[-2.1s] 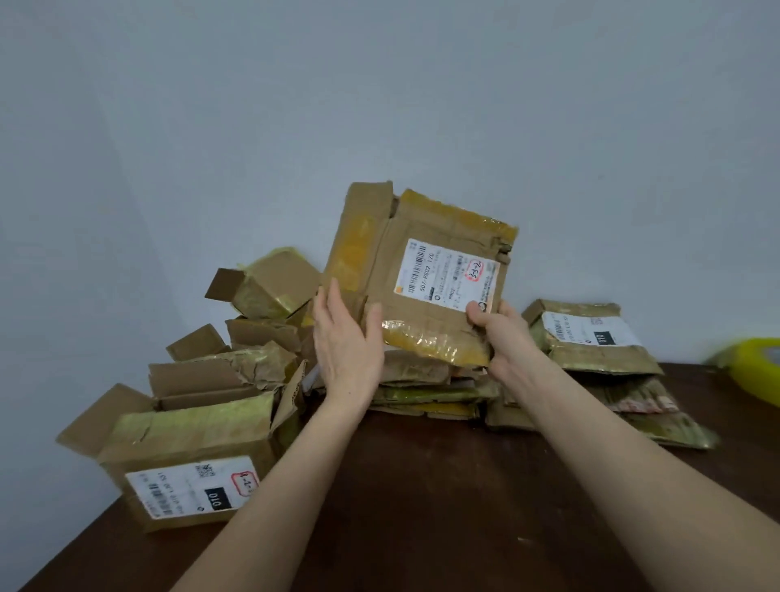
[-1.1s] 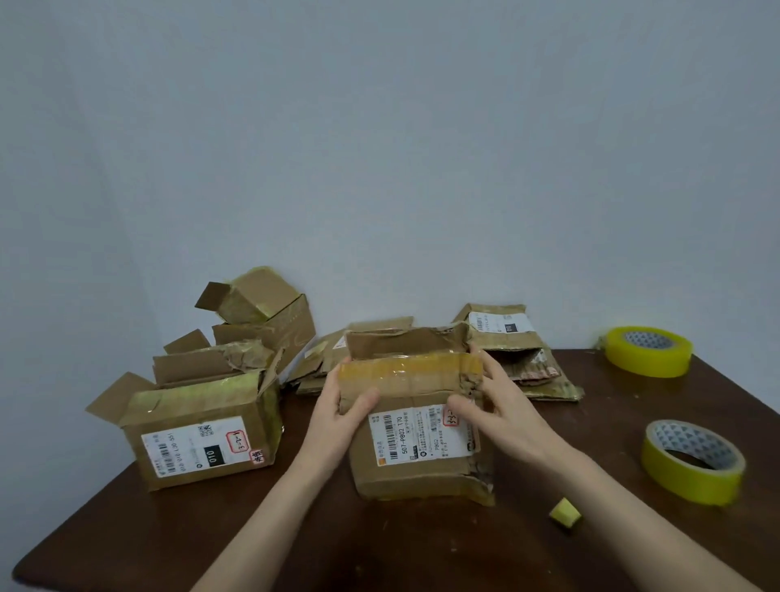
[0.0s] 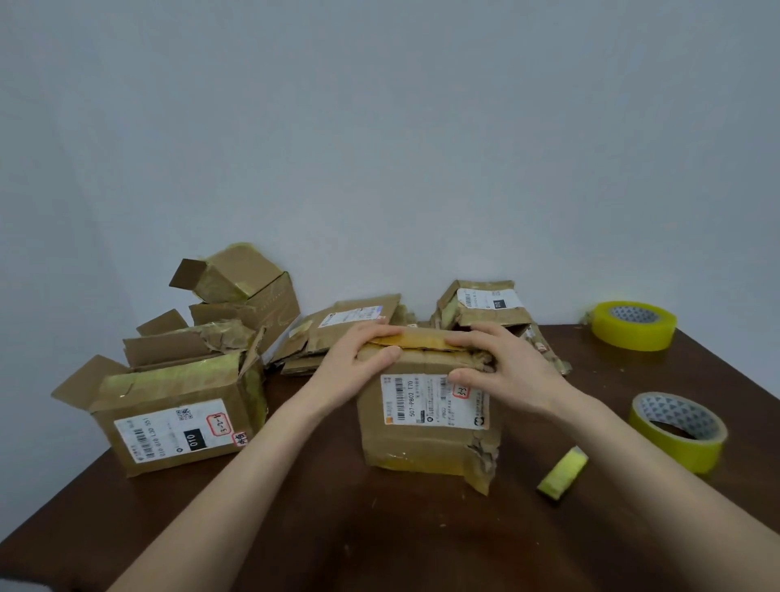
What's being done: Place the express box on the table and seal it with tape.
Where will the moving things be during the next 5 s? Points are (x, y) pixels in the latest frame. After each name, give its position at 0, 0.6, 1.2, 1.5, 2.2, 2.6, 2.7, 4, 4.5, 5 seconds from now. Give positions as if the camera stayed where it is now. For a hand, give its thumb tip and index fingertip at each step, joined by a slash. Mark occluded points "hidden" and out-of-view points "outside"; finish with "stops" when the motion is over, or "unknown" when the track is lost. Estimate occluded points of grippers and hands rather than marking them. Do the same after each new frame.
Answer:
brown cardboard express box with white label and yellow tape: (429, 405) (451, 400) (444, 373) (441, 417) (461, 427) (466, 428) (467, 430) (470, 429) (464, 424) (464, 424)
thin yellow tape roll: (678, 430) (678, 430) (678, 430) (678, 430) (678, 430) (678, 430) (678, 430) (624, 396) (484, 335) (465, 331)
left hand: (403, 349)/(407, 331) (436, 345)/(416, 302) (380, 369)/(387, 387) (377, 427)/(365, 408) (453, 391)/(448, 342) (470, 394)/(467, 340) (471, 397)/(466, 347) (465, 401)/(466, 353) (443, 319)/(451, 339) (411, 323)/(415, 344)
right hand: (444, 371)/(439, 334) (457, 374)/(456, 330) (464, 340)/(461, 301) (448, 385)/(441, 339) (456, 397)/(451, 348) (473, 393)/(474, 350) (469, 396)/(468, 354) (620, 395)/(616, 396) (452, 310)/(480, 329) (458, 337)/(462, 311)

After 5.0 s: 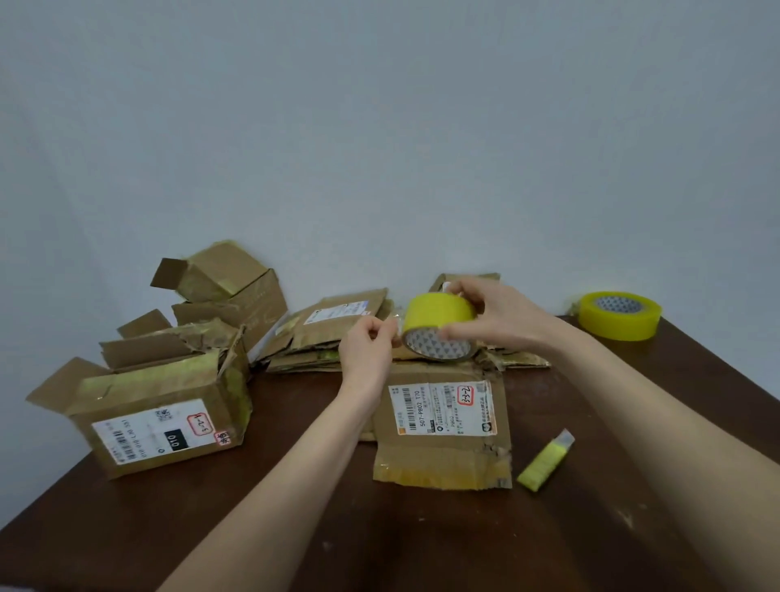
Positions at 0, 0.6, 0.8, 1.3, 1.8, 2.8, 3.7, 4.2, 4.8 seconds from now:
brown cardboard express box with white label and yellow tape: (441, 417) (441, 417) (441, 417) (441, 417) (441, 417) (441, 417) (432, 429) (440, 433) (442, 429)
thin yellow tape roll: (439, 326) (456, 328) (450, 329) (462, 328) (459, 337) (433, 340) (444, 353) (447, 349) (508, 354)
left hand: (390, 319)/(393, 340) (361, 325)/(364, 337) (359, 325)/(360, 334) (371, 325)/(375, 345) (367, 320)/(376, 343) (356, 346)/(362, 360) (352, 360)/(350, 370) (435, 409)/(418, 330) (421, 399)/(417, 339)
right hand: (434, 332)/(439, 306) (430, 297)/(442, 286) (418, 310)/(428, 292) (444, 296)/(458, 295) (449, 300)/(462, 297) (410, 309)/(416, 293) (406, 327)/(419, 307) (427, 316)/(439, 297) (465, 320)/(474, 325)

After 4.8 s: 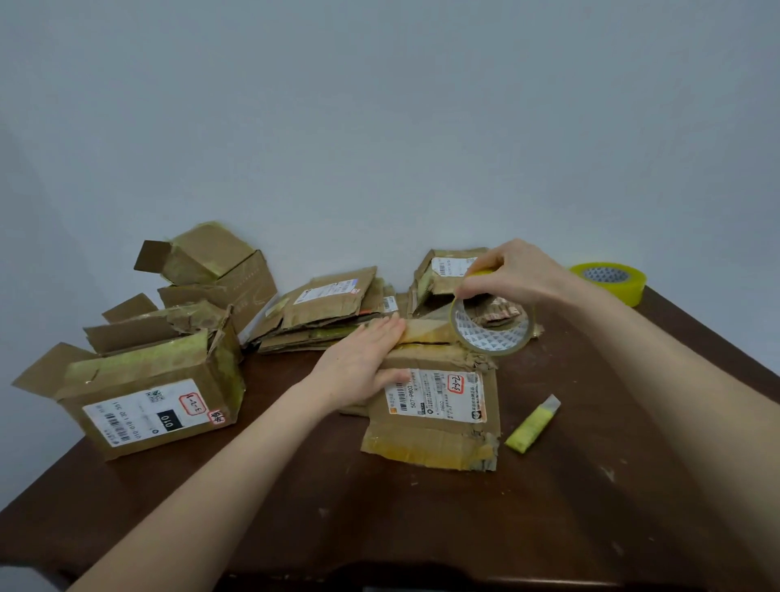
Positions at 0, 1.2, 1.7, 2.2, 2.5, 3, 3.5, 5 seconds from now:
brown cardboard express box with white label and yellow tape: (431, 397) (436, 394) (411, 386) (412, 387) (407, 386) (406, 386) (408, 385) (409, 371)
thin yellow tape roll: (492, 317) (481, 305) (447, 306) (508, 342) (498, 352) (492, 357) (495, 356) (541, 379)
left hand: (412, 370)/(406, 312) (466, 383)/(452, 314) (433, 373)/(433, 318) (428, 373)/(435, 320) (455, 361)/(461, 323) (359, 327)/(355, 343) (456, 369)/(446, 310) (465, 371)/(464, 325)
right hand: (452, 289)/(461, 295) (484, 302)/(484, 271) (443, 302)/(448, 271) (487, 313)/(487, 306) (483, 322)/(483, 313) (485, 323)/(480, 314) (488, 328)/(485, 312) (503, 349)/(495, 348)

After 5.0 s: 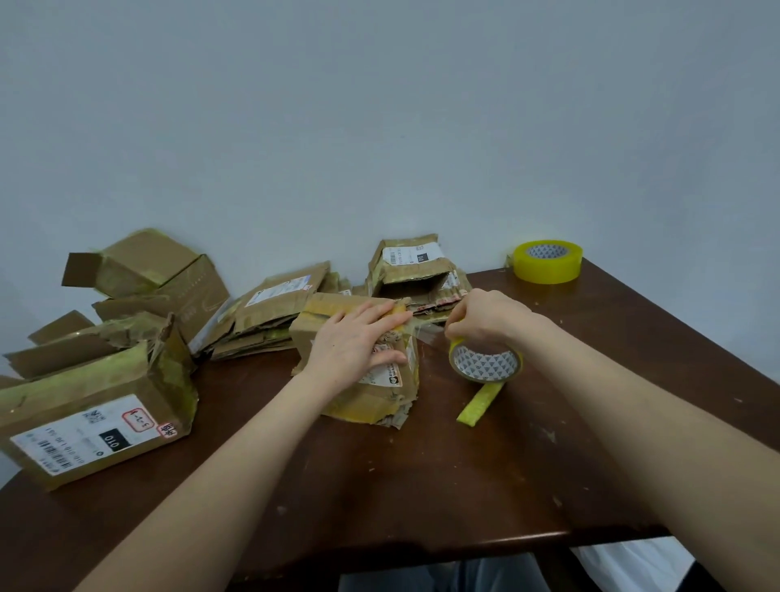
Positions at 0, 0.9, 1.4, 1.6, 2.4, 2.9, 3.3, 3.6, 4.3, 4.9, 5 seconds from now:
brown cardboard express box with white label and yellow tape: (358, 360) (359, 347) (355, 345) (356, 352) (360, 353) (359, 352) (358, 354) (360, 353) (361, 349) (382, 327) (393, 321)
thin yellow tape roll: (485, 354) (482, 335) (481, 352) (479, 370) (490, 369) (492, 368) (488, 359) (497, 367) (485, 359) (520, 350) (523, 348)
yellow utility knife: (481, 400) (436, 412) (428, 275) (407, 304) (411, 319) (426, 330) (428, 329) (429, 325) (426, 336) (434, 379) (426, 387)
left hand: (412, 355)/(410, 310) (425, 416)/(418, 408) (425, 284)/(412, 288) (405, 313)/(392, 311) (412, 315)/(405, 321) (425, 325)/(413, 333) (428, 328)/(418, 322) (425, 325)/(413, 322) (427, 330)/(411, 328) (438, 382)/(416, 378) (429, 387)/(411, 377)
right hand: (448, 330)/(441, 330) (445, 314)/(447, 315) (445, 326)/(444, 321) (437, 337)/(444, 337) (458, 322)/(463, 332) (469, 320)/(465, 330) (466, 314)/(459, 320) (474, 321)/(469, 333) (466, 315)/(462, 322) (508, 300)/(507, 306) (512, 296)/(511, 303)

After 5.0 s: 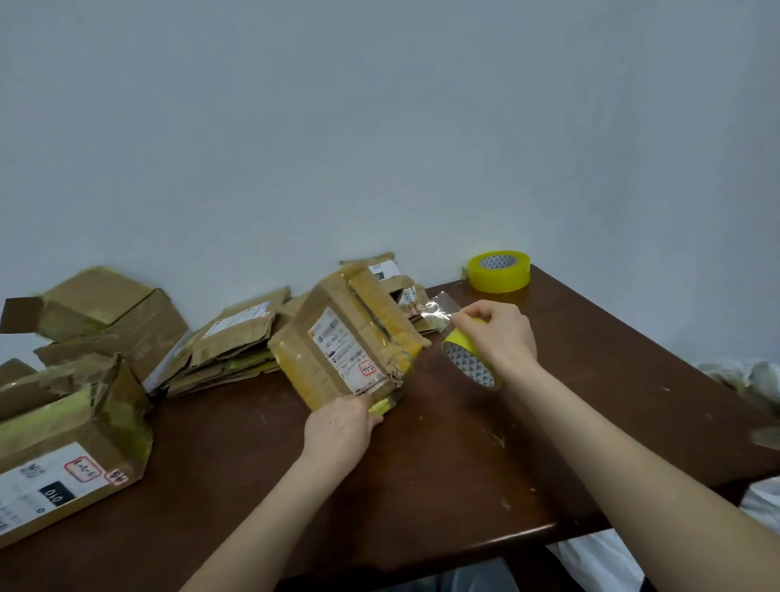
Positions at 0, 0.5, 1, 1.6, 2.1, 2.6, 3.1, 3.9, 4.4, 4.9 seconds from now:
brown cardboard express box with white label and yellow tape: (347, 342) (378, 337) (403, 339) (404, 345) (404, 345) (404, 345) (404, 345) (373, 314) (270, 343) (284, 383)
thin yellow tape roll: (472, 358) (465, 344) (489, 337) (487, 323) (483, 347) (480, 343) (492, 336) (545, 368) stops
yellow utility knife: (383, 405) hidden hidden (353, 422) stops
left hand: (384, 405)/(369, 396) (429, 308)/(433, 282) (440, 297)/(462, 270) (453, 258)/(458, 265) (444, 278)/(445, 280) (447, 299)/(451, 296) (460, 297)/(442, 314) (329, 281)/(325, 285) (194, 277)/(167, 257) (225, 356)/(229, 359)
right hand: (455, 310)/(454, 316) (448, 297)/(448, 303) (469, 294)/(464, 297) (479, 290)/(476, 292) (456, 307)/(461, 309) (458, 307)/(453, 302) (469, 303)/(462, 310) (401, 312)/(419, 310) (296, 332)/(263, 275) (294, 333)/(313, 327)

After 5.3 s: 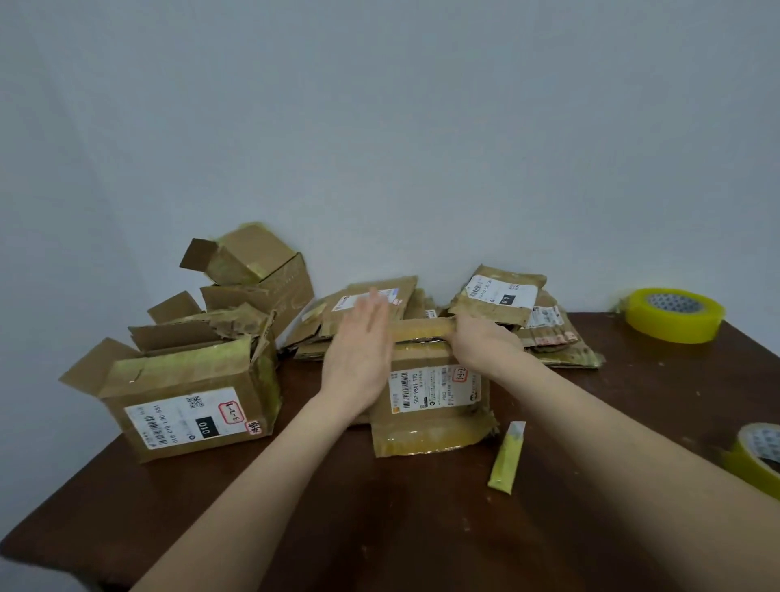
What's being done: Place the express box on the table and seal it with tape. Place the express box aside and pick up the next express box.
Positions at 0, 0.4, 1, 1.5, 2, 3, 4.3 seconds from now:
brown cardboard express box with white label and yellow tape: (429, 386) (429, 389) (428, 388) (405, 360) (362, 233) (292, 206) (201, 279)
left hand: (393, 331)/(384, 294) (421, 363)/(414, 327) (381, 335)/(380, 347) (351, 331)/(357, 312) (322, 234)/(291, 201) (243, 230)/(238, 216) (350, 319)/(345, 313)
right hand: (449, 330)/(454, 327) (424, 359)/(423, 333) (447, 328)/(454, 357) (452, 316)/(464, 344) (420, 242)/(418, 250) (348, 245)/(358, 239) (383, 291)/(400, 306)

